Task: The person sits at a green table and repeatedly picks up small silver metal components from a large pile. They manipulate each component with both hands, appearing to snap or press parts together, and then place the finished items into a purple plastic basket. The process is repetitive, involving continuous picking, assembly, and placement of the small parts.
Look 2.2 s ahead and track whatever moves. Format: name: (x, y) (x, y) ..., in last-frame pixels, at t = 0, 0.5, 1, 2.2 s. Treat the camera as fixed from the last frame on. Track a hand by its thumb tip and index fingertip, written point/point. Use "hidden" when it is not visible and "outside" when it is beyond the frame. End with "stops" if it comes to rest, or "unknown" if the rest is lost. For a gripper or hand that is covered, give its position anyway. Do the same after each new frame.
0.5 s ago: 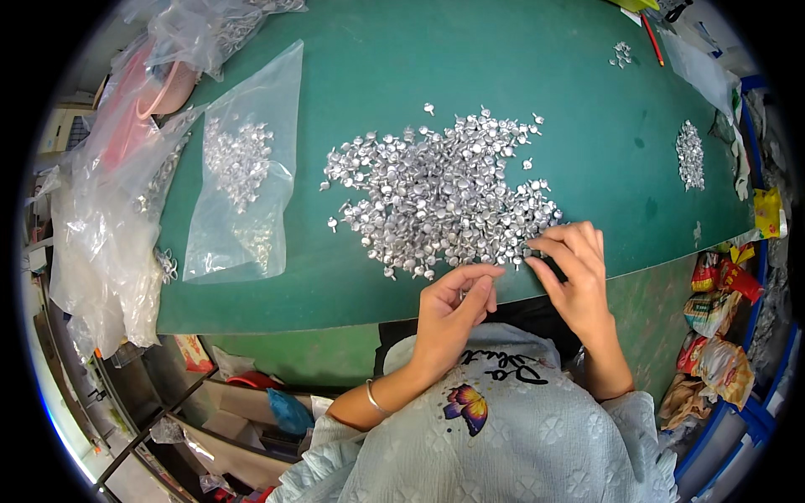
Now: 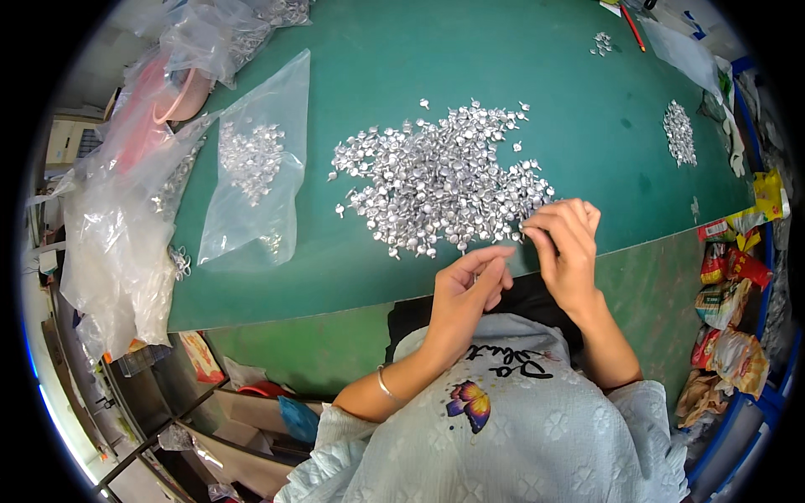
left hand: (500, 260)/(513, 249) (537, 252)/(538, 254) (536, 225)/(542, 225) (663, 251)/(657, 256)
right hand: (528, 230)/(533, 226) (555, 271)/(557, 263) (573, 251)/(573, 245) (378, 247)/(374, 241)

